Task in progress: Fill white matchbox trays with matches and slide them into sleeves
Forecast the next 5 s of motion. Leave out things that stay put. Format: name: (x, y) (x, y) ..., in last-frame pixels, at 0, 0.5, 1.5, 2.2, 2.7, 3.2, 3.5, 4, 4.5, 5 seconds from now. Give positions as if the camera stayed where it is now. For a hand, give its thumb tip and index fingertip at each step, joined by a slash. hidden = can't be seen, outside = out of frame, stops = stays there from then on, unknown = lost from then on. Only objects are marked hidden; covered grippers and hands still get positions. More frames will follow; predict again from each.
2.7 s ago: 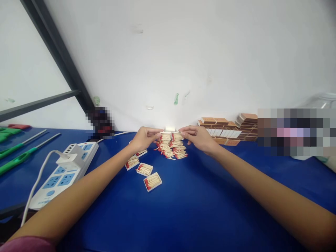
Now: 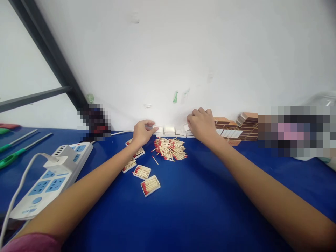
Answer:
white matchbox tray: (151, 185) (151, 185) (182, 172) (181, 161) (182, 157) (182, 156) (179, 141) (177, 132) (178, 133) (179, 137)
white matchbox tray: (142, 172) (142, 172) (158, 170) (165, 159) (167, 158) (167, 155) (165, 140) (164, 131) (165, 132) (165, 137)
left hand: (157, 128)/(155, 125) (154, 132)/(153, 130) (157, 177)/(160, 167) (166, 167)/(164, 155) (168, 165)/(166, 151) (166, 158)/(166, 149) (165, 141)/(165, 134) (164, 128)/(163, 125) (161, 136)/(163, 130) (161, 141)/(164, 134)
right hand: (191, 119)/(189, 123) (185, 121)/(184, 124) (185, 180)/(182, 170) (182, 168)/(182, 157) (186, 156)/(180, 150) (185, 155)/(180, 152) (181, 140)/(182, 142) (177, 130)/(179, 131) (180, 137)/(180, 134) (184, 141)/(182, 136)

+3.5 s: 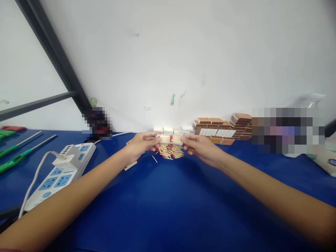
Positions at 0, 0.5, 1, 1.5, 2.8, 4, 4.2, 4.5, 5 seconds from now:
white matchbox tray: (176, 140) (174, 132) (175, 133) (176, 136) (184, 124) stops
white matchbox tray: (164, 139) (163, 131) (163, 133) (163, 136) (157, 127) stops
white matchbox tray: (131, 165) (131, 165) (131, 165) (131, 165) (131, 165) (131, 165) (131, 165) (128, 166) (183, 152)
white matchbox tray: (138, 152) (138, 152) (138, 152) (138, 152) (138, 152) (140, 149) (134, 142) (132, 142) (151, 150)
left hand: (163, 140)/(163, 134) (162, 129)/(161, 126) (160, 136)/(162, 131) (160, 140)/(163, 133) (155, 123)/(155, 123) (139, 152)/(137, 150) (135, 146)/(134, 143) (132, 147)/(134, 142) (151, 155)/(154, 145)
right hand: (178, 139)/(179, 141) (175, 130)/(177, 131) (177, 137)/(178, 134) (181, 140)/(179, 135) (189, 119)/(190, 122) (168, 159)/(168, 162) (141, 168)/(135, 162) (132, 171)/(133, 166) (184, 157)/(184, 150)

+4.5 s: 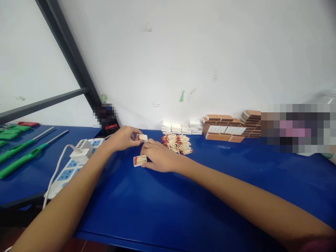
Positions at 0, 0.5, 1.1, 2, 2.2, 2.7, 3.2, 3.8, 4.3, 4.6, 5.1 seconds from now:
white matchbox tray: (140, 160) (194, 148) (188, 126) (184, 127) (185, 127) (184, 128) (184, 129) (183, 128) (183, 128) stops
white matchbox tray: (142, 138) (162, 146) (176, 124) (173, 126) (174, 127) (173, 127) (169, 126) (172, 128) stops
left hand: (142, 143)/(143, 138) (162, 150)/(163, 141) (175, 129)/(175, 120) (171, 128)/(172, 123) (171, 128)/(172, 123) (170, 128)/(171, 123) (168, 127)/(170, 122) (168, 131)/(171, 125) stops
right hand: (143, 165)/(143, 161) (195, 153)/(193, 147) (189, 130)/(186, 123) (189, 126)/(185, 124) (188, 126)/(186, 125) (186, 127)/(185, 126) (185, 127)/(184, 126) (185, 127)/(185, 127) (186, 127)/(186, 127) stops

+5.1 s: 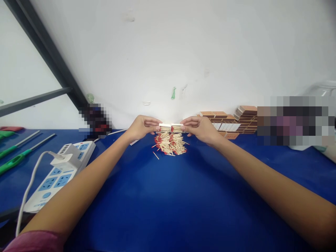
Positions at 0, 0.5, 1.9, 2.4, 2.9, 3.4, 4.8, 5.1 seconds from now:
white matchbox tray: (165, 125) (164, 125) (161, 120) (158, 126) stops
white matchbox tray: (134, 141) (134, 141) (134, 141) (134, 141) (145, 130) (171, 127) (181, 141) (180, 170)
left hand: (161, 129)/(163, 124) (159, 130)/(160, 124) (158, 121)/(158, 120) (149, 124)/(146, 123) (144, 137)/(143, 134) (167, 131)/(170, 124) (176, 148)/(178, 137) (177, 179)/(180, 168)
right hand: (179, 128)/(181, 125) (180, 127)/(180, 124) (176, 121)/(175, 124) (176, 122)/(176, 125) (171, 121)/(170, 125) (174, 125)/(174, 126) (186, 137)/(186, 141) (183, 165)/(185, 169)

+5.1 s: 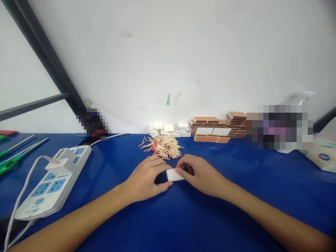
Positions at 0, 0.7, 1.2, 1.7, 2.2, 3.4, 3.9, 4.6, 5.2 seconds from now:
small bunch of red-tipped matches: hidden hidden hidden hidden (166, 139) (170, 173) (170, 174) (166, 176) (166, 176)
left hand: (171, 182)/(175, 172) (154, 156)/(146, 161) (170, 185)/(160, 171) (173, 198)/(170, 171) (172, 188)/(168, 176) (169, 179)/(169, 169) (170, 181)/(170, 172) (168, 184)/(168, 175) (168, 180)/(166, 173)
right hand: (178, 168)/(179, 172) (185, 160)/(186, 164) (182, 153)/(181, 155) (166, 143)/(168, 145) (169, 139)/(171, 140) (173, 174)/(174, 174) (172, 171)/(176, 174) (171, 142)/(171, 143) (171, 139)/(173, 142)

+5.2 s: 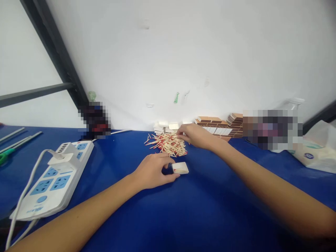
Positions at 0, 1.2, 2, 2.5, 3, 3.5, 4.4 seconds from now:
white matchbox tray: (180, 168) (183, 171) (182, 170) (185, 173) (181, 168) (183, 170) (181, 167)
small bunch of red-tipped matches: (180, 137) (181, 172) (182, 172) (184, 174) (180, 169) (182, 171) (180, 168)
right hand: (179, 136)/(179, 139) (181, 172)/(179, 173) (185, 167)/(184, 171) (196, 144)/(189, 142) (195, 146)/(196, 148) (187, 152)/(183, 150) (188, 150)/(187, 151)

